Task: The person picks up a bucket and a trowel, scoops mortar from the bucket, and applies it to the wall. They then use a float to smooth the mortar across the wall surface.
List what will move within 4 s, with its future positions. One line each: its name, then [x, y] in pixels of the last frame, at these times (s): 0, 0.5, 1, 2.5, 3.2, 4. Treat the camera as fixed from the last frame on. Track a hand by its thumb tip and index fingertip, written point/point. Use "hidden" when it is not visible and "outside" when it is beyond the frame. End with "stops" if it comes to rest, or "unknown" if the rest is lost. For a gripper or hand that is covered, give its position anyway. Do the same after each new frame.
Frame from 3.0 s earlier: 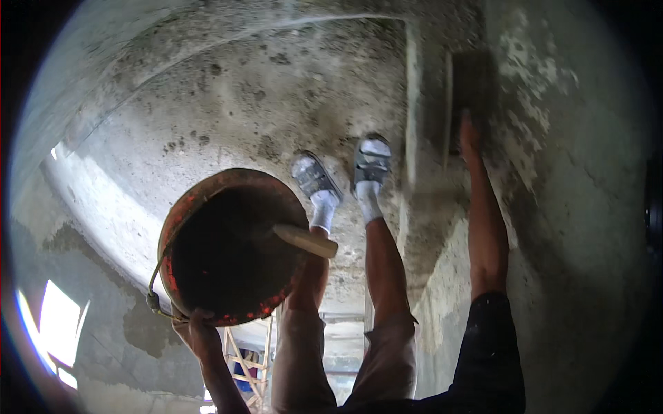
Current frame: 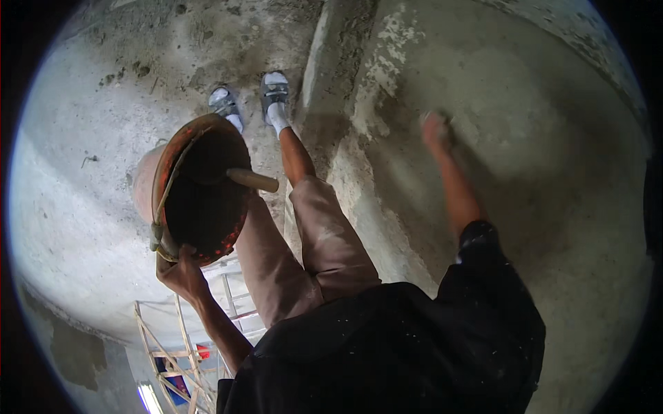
orange mortar bucket: [194, 188] [196, 191] [201, 221] [150, 261] [157, 271] [132, 188]
wooden-handled trowel: [232, 175] [231, 178] [238, 209] [191, 233] [187, 243] [171, 163]
rectangular plastering float: [439, 126] [514, 203] [398, 217] [320, 220] [337, 218] [342, 218]
left hand: [187, 242]/[183, 234] [178, 244]/[172, 234] [191, 261]/[186, 250] [148, 296]/[137, 290] [149, 298]/[139, 289] [120, 231]/[110, 223]
right hand: [434, 124]/[443, 119] [491, 213]/[496, 206] [392, 222]/[399, 217] [315, 223]/[309, 227] [333, 220]/[328, 218] [338, 219]/[333, 227]

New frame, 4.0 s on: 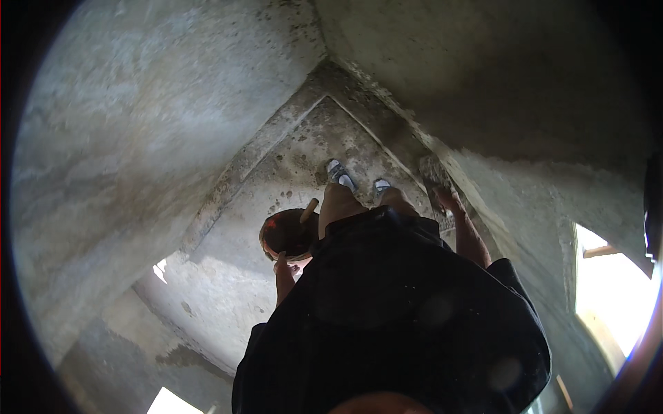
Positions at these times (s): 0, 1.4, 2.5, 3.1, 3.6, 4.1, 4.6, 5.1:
orange mortar bucket: [289, 235] [327, 155] [312, 156] [319, 156] [323, 160] [311, 169] [296, 176] [292, 174]
wooden-handled trowel: [305, 216] [331, 138] [314, 139] [328, 137] [330, 146] [322, 155] [306, 162] [305, 159]
rectangular plastering float: [436, 187] [403, 132] [346, 78] [355, 131] [414, 150] [347, 81] [376, 129] [343, 89]
left hand: [285, 253]/[284, 259] [327, 176]/[326, 178] [317, 175]/[317, 177] [323, 173]/[322, 182] [323, 181]/[323, 185] [308, 191]/[308, 196] [290, 199]/[290, 203] [288, 193]/[287, 197]
right hand: [432, 190]/[437, 198] [398, 133]/[409, 134] [346, 83]/[358, 81] [358, 138]/[359, 134] [413, 154]/[418, 152] [344, 80]/[353, 86] [374, 130]/[382, 130] [338, 85]/[345, 89]

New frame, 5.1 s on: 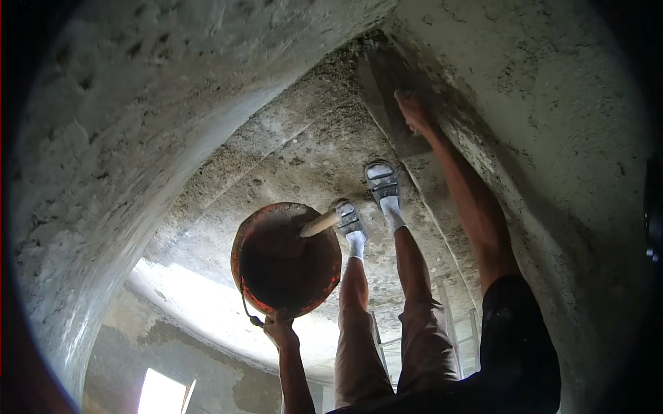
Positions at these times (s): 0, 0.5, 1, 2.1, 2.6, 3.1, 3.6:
orange mortar bucket: [286, 260] [300, 257] [297, 252] [303, 222] [302, 201] [316, 226] [319, 233]
wooden-handled trowel: [308, 230] [322, 229] [317, 222] [325, 195] [323, 176] [337, 205] [339, 210]
rectangular plastering float: [399, 101] [391, 91] [395, 125] [394, 105] [407, 127] [396, 81] [402, 75]
left hand: [281, 308]/[280, 306] [292, 307]/[291, 306] [293, 304]/[290, 303] [295, 273]/[296, 273] [299, 248]/[297, 250] [310, 274]/[307, 275] [311, 281]/[308, 282]
right hand: [393, 92]/[401, 100] [387, 88]/[388, 97] [387, 128]/[394, 131] [394, 138]/[400, 123] [406, 135]/[414, 134] [391, 73]/[405, 72] [396, 89]/[412, 81]

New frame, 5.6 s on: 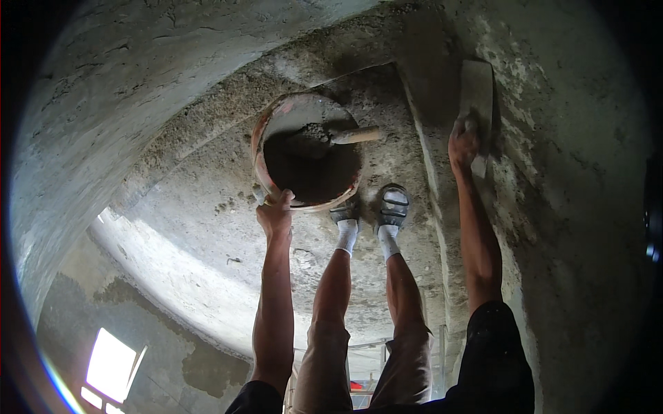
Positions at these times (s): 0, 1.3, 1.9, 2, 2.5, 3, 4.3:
orange mortar bucket: [308, 151] [310, 151] [308, 154] [304, 156] [311, 161] [298, 188] [227, 331]
wooden-handled trowel: [337, 139] [340, 137] [338, 139] [335, 140] [340, 151] [328, 179] [244, 320]
rectangular plastering float: [476, 116] [457, 55] [443, 56] [441, 56] [409, 132] [441, 187] [464, 344]
left hand: [297, 189]/[292, 193] [292, 193]/[287, 195] [291, 200]/[285, 205] [288, 198]/[284, 203] [296, 192]/[288, 201] [280, 232]/[267, 230] [238, 357]/[236, 353]
right hand: [471, 131]/[483, 128] [456, 51]/[475, 59] [442, 52]/[461, 58] [441, 51]/[459, 59] [405, 166]/[408, 149] [435, 208]/[445, 193] [397, 349]/[399, 350]

